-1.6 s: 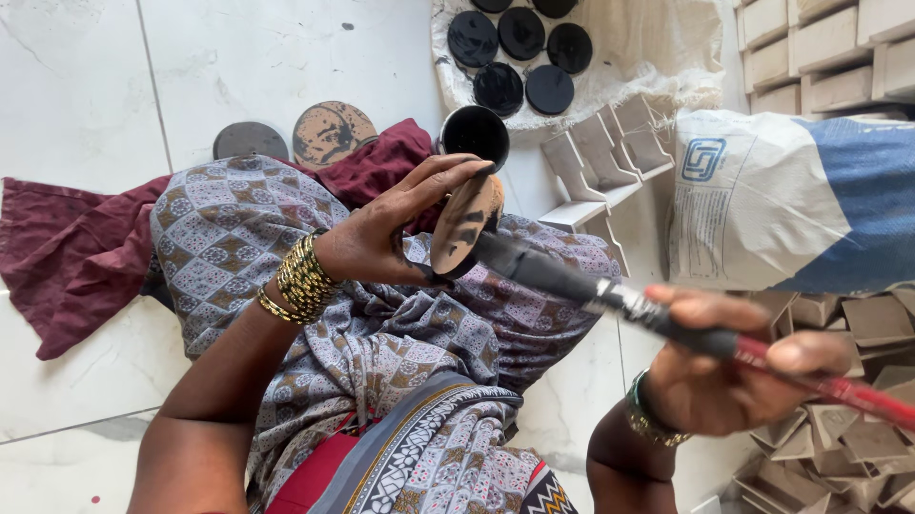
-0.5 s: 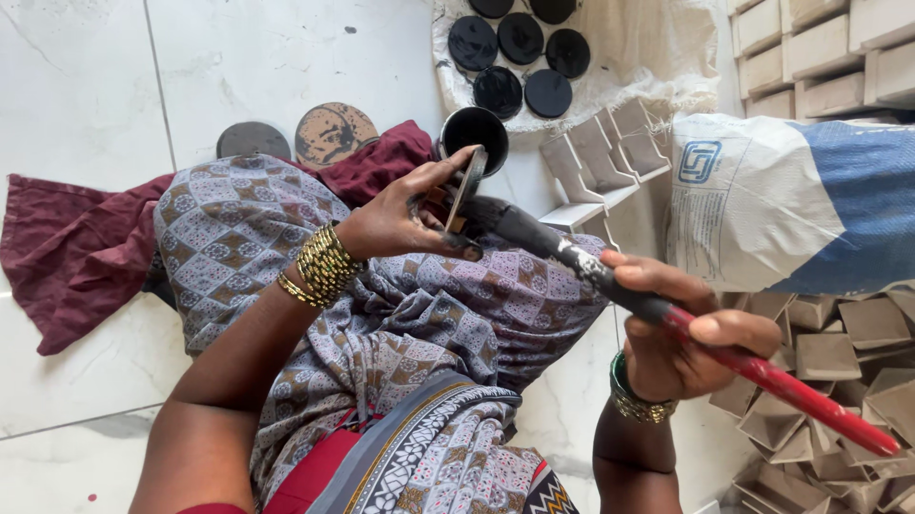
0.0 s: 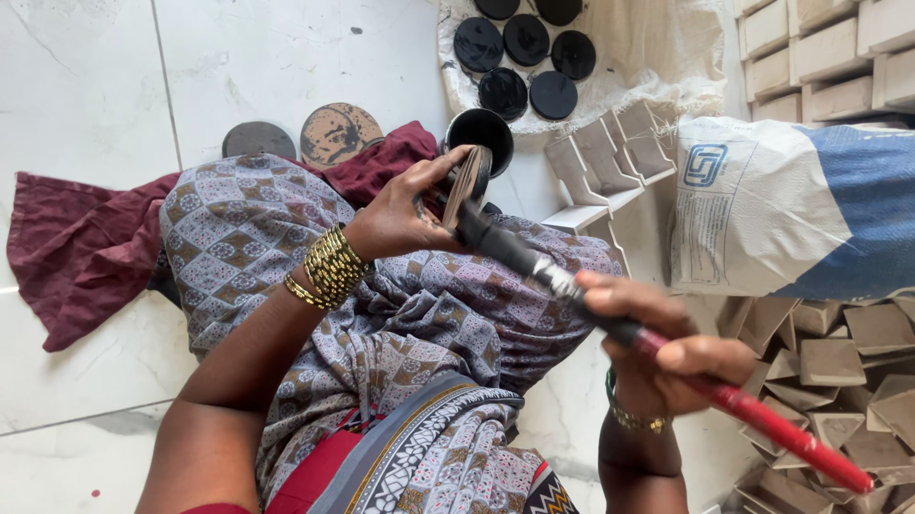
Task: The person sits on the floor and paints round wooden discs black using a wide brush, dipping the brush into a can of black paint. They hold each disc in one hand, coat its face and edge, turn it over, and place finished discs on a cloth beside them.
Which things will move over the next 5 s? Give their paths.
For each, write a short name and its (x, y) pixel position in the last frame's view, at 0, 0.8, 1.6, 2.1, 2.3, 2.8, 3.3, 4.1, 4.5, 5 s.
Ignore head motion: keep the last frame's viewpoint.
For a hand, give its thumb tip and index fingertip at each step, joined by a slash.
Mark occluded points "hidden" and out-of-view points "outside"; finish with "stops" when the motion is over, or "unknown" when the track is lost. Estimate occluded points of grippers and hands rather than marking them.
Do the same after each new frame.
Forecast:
round wooden disc with black paint: (466, 190) (474, 192) (462, 168) (465, 173) (476, 184) (478, 198) (355, 149) (336, 121) (346, 124) (330, 124)
red-handled paintbrush: (643, 340) (687, 301) (729, 254) (724, 256) (696, 232) (604, 190) (502, 168) (411, 159) (405, 155) (442, 147)
left hand: (472, 255)/(468, 141) (475, 259)/(476, 144) (463, 211)/(454, 160) (444, 190)/(449, 163) (441, 198)/(464, 157) (422, 207)/(465, 175) (299, 135)/(347, 130) (260, 110)/(325, 101) (269, 109)/(328, 103) (257, 106)/(327, 103)
right hand: (611, 346)/(672, 338) (651, 305)/(725, 303) (707, 250)/(775, 258) (720, 263)/(783, 260) (717, 254)/(759, 239) (644, 220)/(653, 206) (522, 175)/(546, 165) (402, 162)/(426, 149) (389, 161)/(418, 145) (441, 147)/(476, 141)

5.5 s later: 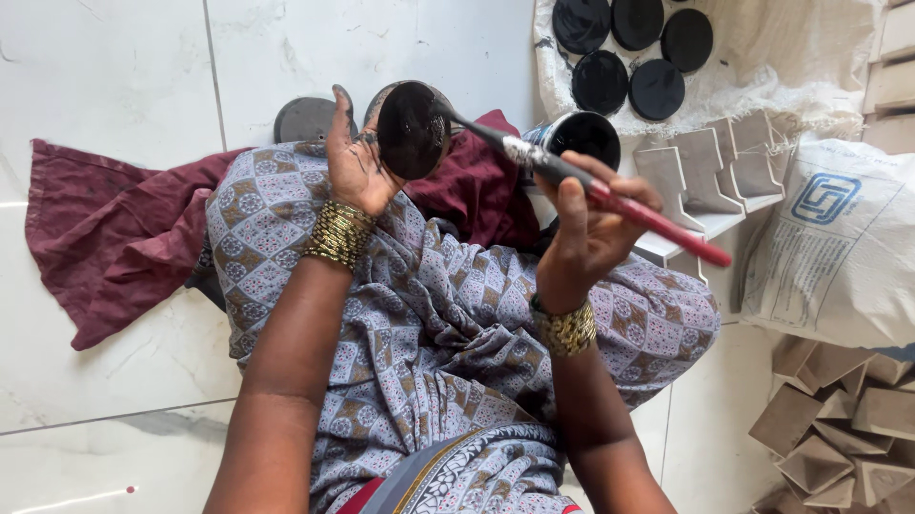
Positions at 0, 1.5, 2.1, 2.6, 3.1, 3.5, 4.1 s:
round wooden disc with black paint: (413, 130) (401, 113) (389, 117) (404, 128) (416, 127) stops
red-handled paintbrush: (575, 178) (693, 207) (600, 183) (667, 195) (627, 226) (578, 222) (556, 234)
left hand: (331, 89)/(412, 92) (321, 100)/(383, 94) (312, 103)/(375, 95) (328, 108)/(391, 103) (337, 108)/(412, 96) (337, 111)/(399, 103) (333, 110)/(402, 99)
right hand: (575, 183)/(621, 180) (679, 195)/(710, 198) (577, 171)/(598, 168) (688, 199)/(697, 203) (647, 240)/(666, 238) (579, 226)/(613, 229) (559, 231)/(591, 234)

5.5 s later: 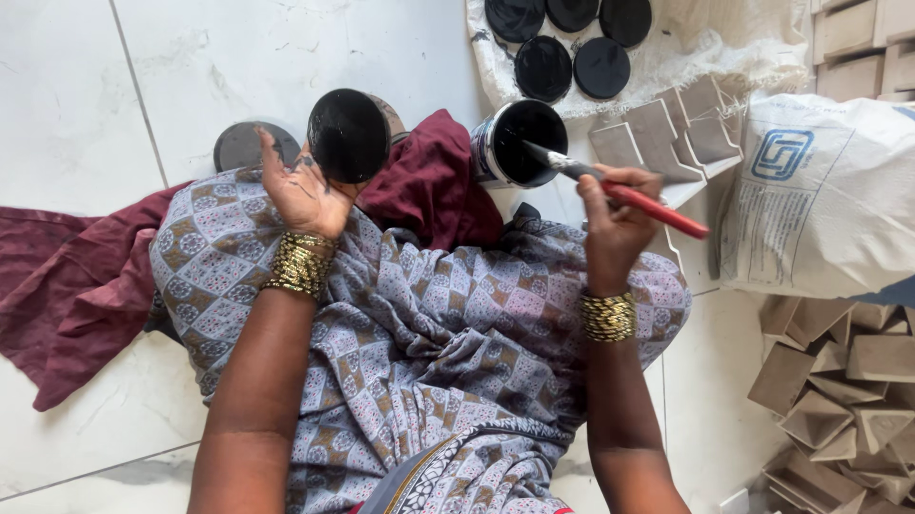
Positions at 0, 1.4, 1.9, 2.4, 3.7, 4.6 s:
round wooden disc with black paint: (349, 136) (360, 137) (360, 134) (360, 132) (342, 129) (328, 122)
red-handled paintbrush: (608, 186) (527, 210) (515, 240) (510, 245) (492, 218) (482, 234)
left hand: (257, 131)/(330, 111) (277, 125)/(347, 108) (275, 125)/(343, 104) (279, 125)/(340, 104) (258, 136)/(332, 113) (253, 138)/(315, 118)
right hand: (587, 176)/(610, 171) (542, 215)/(546, 207) (519, 240)/(537, 233) (515, 246)/(531, 241) (502, 218)/(510, 216) (488, 232)/(497, 228)

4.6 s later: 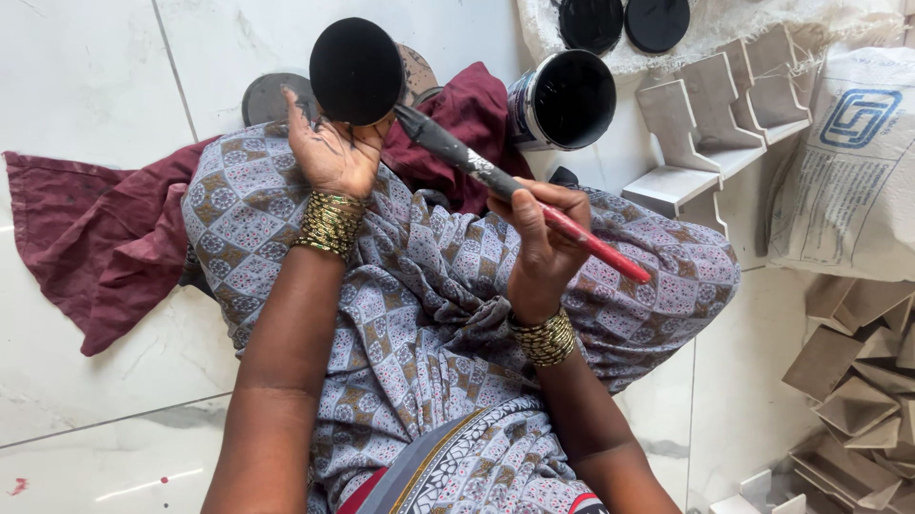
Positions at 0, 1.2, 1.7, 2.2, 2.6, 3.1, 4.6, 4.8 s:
round wooden disc with black paint: (356, 71) (375, 83) (355, 68) (362, 72) (368, 70) (370, 69) stops
red-handled paintbrush: (518, 193) (533, 167) (543, 138) (517, 172) (525, 174) (517, 180) (515, 183) (535, 179)
right hand: (524, 191)/(534, 187) (546, 167)/(549, 166) (556, 141)/(565, 139) (525, 179)/(535, 171) (528, 177)/(541, 176) (516, 184)/(528, 180) (515, 187)/(528, 183) (542, 185)/(553, 183)

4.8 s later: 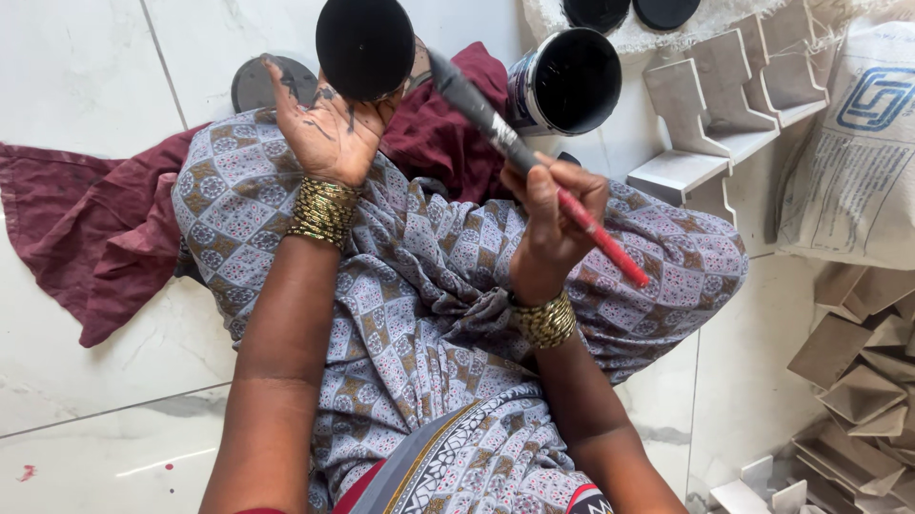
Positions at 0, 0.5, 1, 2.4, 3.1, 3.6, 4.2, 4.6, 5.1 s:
red-handled paintbrush: (535, 167) (536, 161) (529, 130) (490, 194) (488, 179) (458, 206) (488, 195) (479, 198) (469, 206)
left hand: (266, 66)/(346, 34) (277, 71)/(345, 36) (258, 65)/(331, 30) (260, 65)/(337, 30) (276, 66)/(341, 35) (265, 62)/(341, 28) (262, 68)/(336, 34) (259, 68)/(334, 33) (257, 66)/(325, 34)
right hand: (541, 173)/(554, 171) (547, 161)/(557, 162) (542, 136)/(554, 133) (489, 198)/(507, 194) (472, 188)/(496, 191) (441, 213)/(465, 210) (486, 201)/(505, 200) (474, 206)/(495, 205) (465, 213)/(486, 210)

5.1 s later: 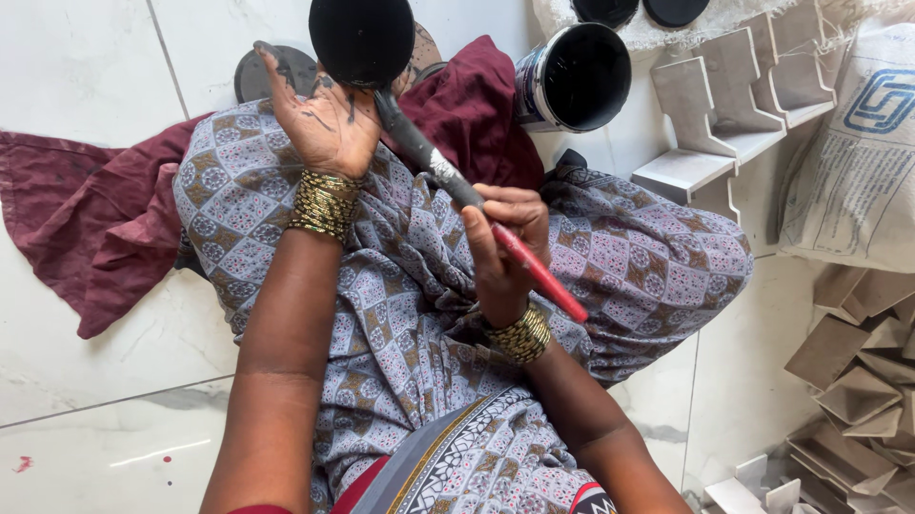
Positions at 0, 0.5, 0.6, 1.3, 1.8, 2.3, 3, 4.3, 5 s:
round wooden disc with black paint: (362, 34) (358, 32) (358, 30) (355, 27) (355, 28) (351, 30) (372, 49) (387, 54) (394, 66)
red-handled paintbrush: (475, 203) (489, 180) (480, 195) (495, 181) (481, 193) (479, 197) (552, 174) (693, 140) (601, 110)
left hand: (261, 57)/(331, 25) (261, 58)/(337, 19) (260, 57)/(337, 20) (258, 60)/(333, 22) (258, 60)/(330, 21) (256, 54)/(331, 22) (266, 52)/(345, 25) (282, 49)/(359, 23) (294, 57)/(360, 31)
right hand: (471, 210)/(492, 207) (484, 190)/(505, 187) (484, 201)/(502, 198) (494, 190)/(515, 187) (484, 203)/(506, 202) (479, 208)/(500, 204) (560, 181)/(581, 182) (667, 136)/(713, 134) (586, 101)/(603, 94)

